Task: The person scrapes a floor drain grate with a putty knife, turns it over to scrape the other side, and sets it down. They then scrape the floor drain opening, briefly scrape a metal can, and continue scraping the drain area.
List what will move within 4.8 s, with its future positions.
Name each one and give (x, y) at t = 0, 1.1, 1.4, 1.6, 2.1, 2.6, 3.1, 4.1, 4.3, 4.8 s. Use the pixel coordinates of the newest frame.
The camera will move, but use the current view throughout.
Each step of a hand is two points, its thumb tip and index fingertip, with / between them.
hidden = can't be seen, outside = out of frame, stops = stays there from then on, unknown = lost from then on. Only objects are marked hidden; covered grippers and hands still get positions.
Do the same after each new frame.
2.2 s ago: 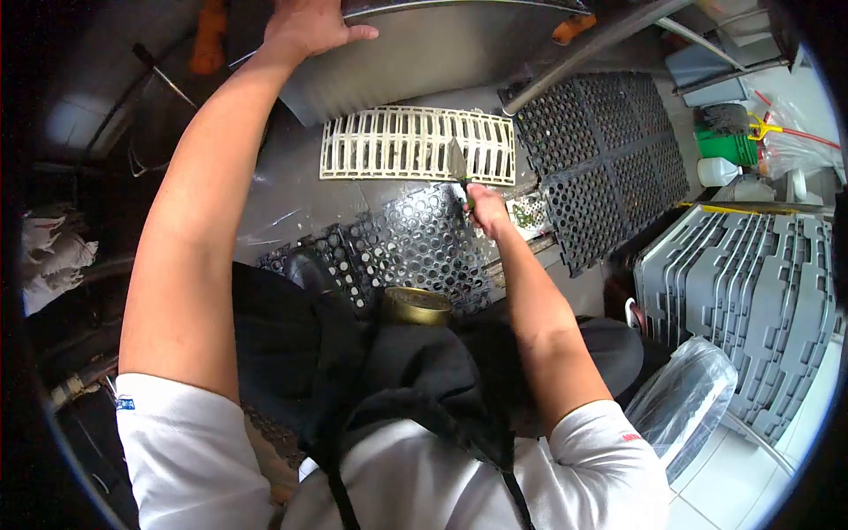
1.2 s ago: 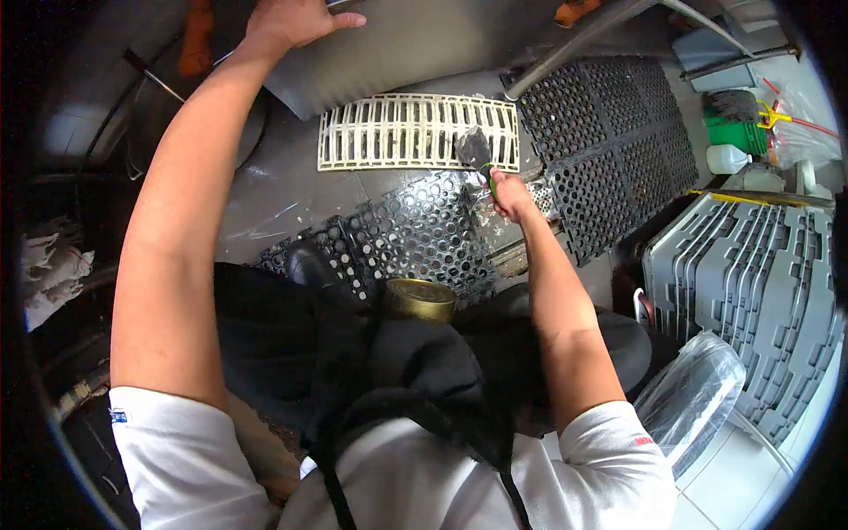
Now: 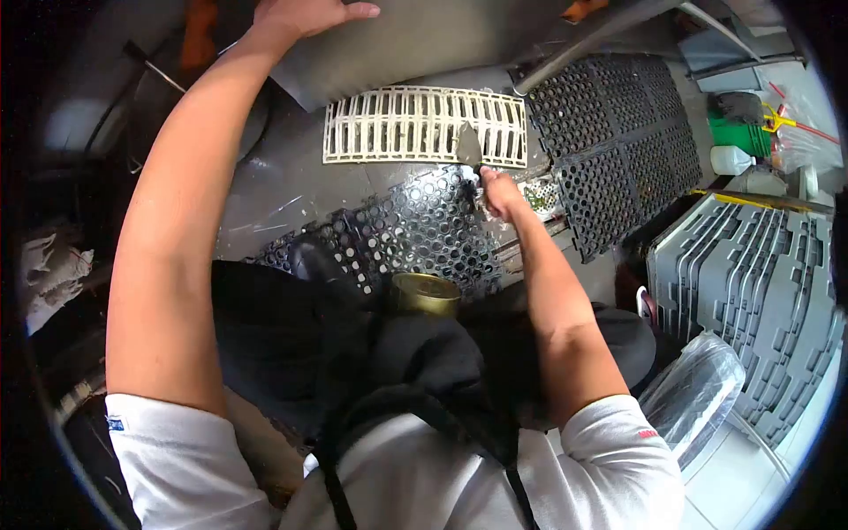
putty knife with green and black handle: (473, 158) (470, 152) (486, 145) (489, 156) (468, 160) (474, 154) (477, 165) (477, 148) (474, 148) (467, 152)
right hand: (483, 166)/(479, 184) (475, 164)/(477, 171) (498, 146)/(494, 168) (503, 163)/(491, 180) (477, 175)/(478, 185) (481, 165)/(487, 177) (486, 173)/(478, 191) (484, 159)/(482, 173) (481, 157)/(480, 170) (475, 161)/(481, 174)

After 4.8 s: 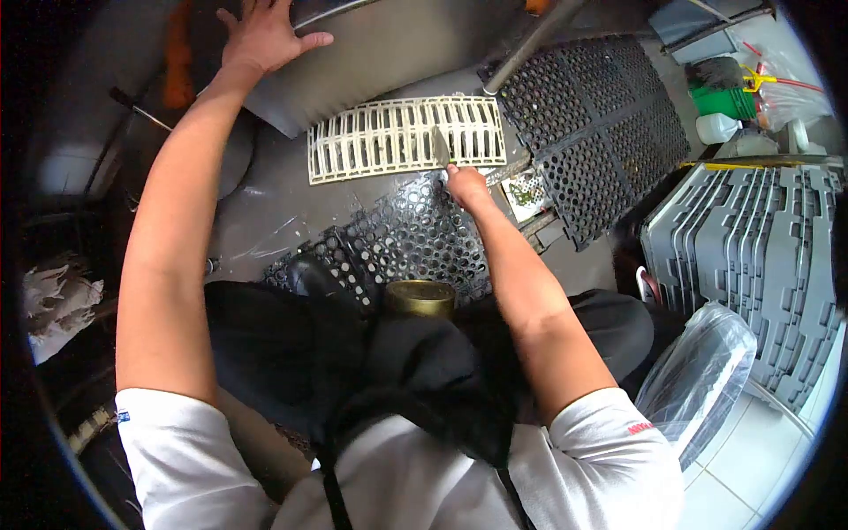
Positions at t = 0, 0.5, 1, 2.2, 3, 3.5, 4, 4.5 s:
putty knife with green and black handle: (444, 156) (447, 165) (446, 161) (522, 198) (554, 226) (528, 240) (574, 214) (509, 138)
right hand: (452, 164)/(460, 176) (454, 175)/(458, 188) (452, 174)/(449, 186) (508, 207)/(515, 217) (570, 232)/(568, 228) (531, 250)/(528, 254) (579, 222)/(584, 230) (516, 156)/(524, 154)

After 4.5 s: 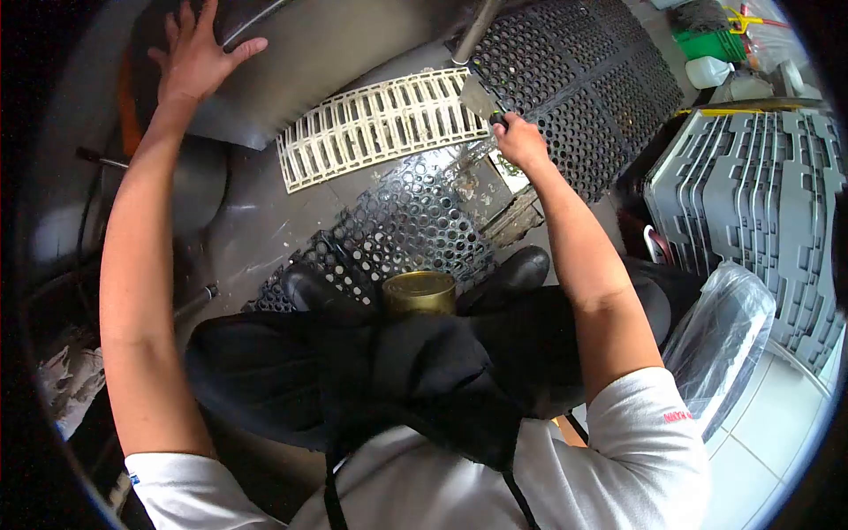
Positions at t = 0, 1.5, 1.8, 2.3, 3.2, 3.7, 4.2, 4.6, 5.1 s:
putty knife with green and black handle: (486, 109) (492, 121) (498, 118) (478, 123) (524, 210) (533, 164) (490, 110) (489, 114) (488, 119)
right hand: (497, 127)/(506, 124) (502, 133)/(500, 125) (506, 133)/(508, 121) (484, 142)/(488, 124) (540, 218)/(525, 205) (551, 178)/(537, 169) (498, 127)/(500, 119) (496, 133)/(499, 121) (498, 136)/(500, 129)

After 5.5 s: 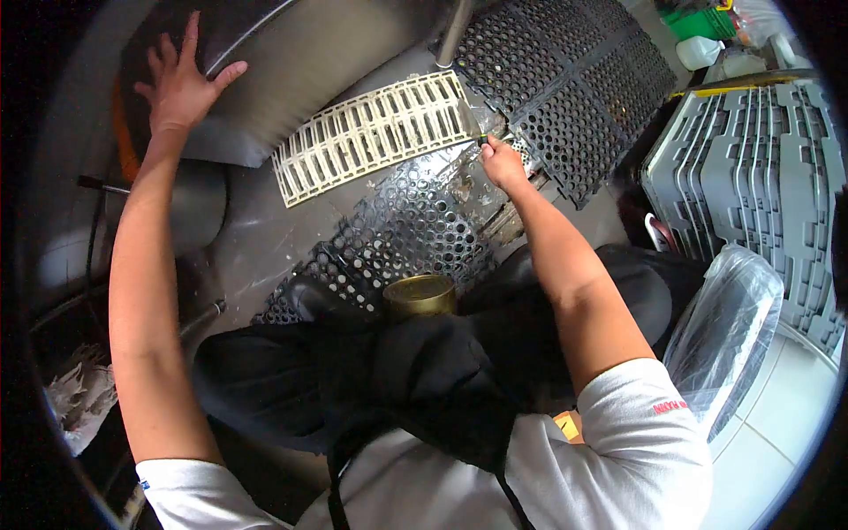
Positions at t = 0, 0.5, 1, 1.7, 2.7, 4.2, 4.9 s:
putty knife with green and black handle: (477, 131) (496, 140) (481, 121) (480, 119) (465, 141) (472, 136) (481, 133)
right hand: (486, 144)/(489, 136) (506, 146)/(496, 149) (489, 134)/(490, 130) (491, 130)/(483, 138) (467, 187)/(477, 155) (473, 161)/(480, 141) (484, 152)/(493, 138)

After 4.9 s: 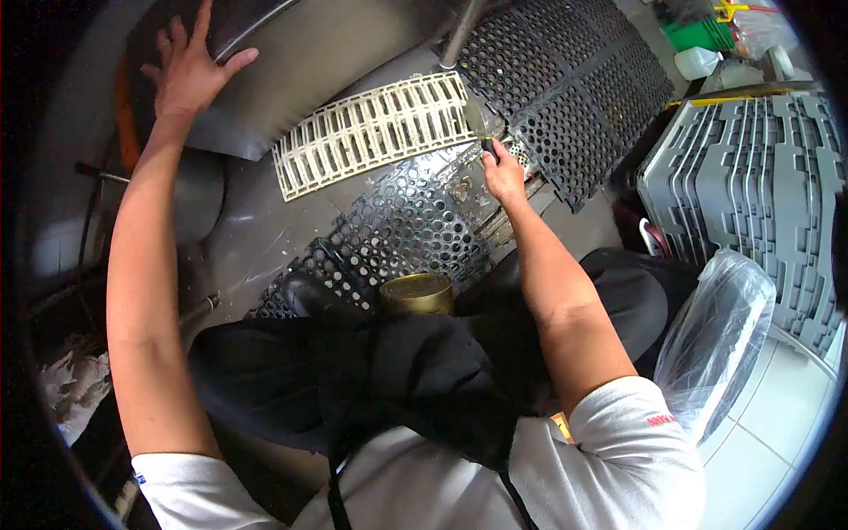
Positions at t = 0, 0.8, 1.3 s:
putty knife with green and black handle: (482, 134) (485, 155) (460, 160)
right hand: (485, 153)/(494, 140) (472, 173)/(488, 158) (486, 150)/(490, 152)

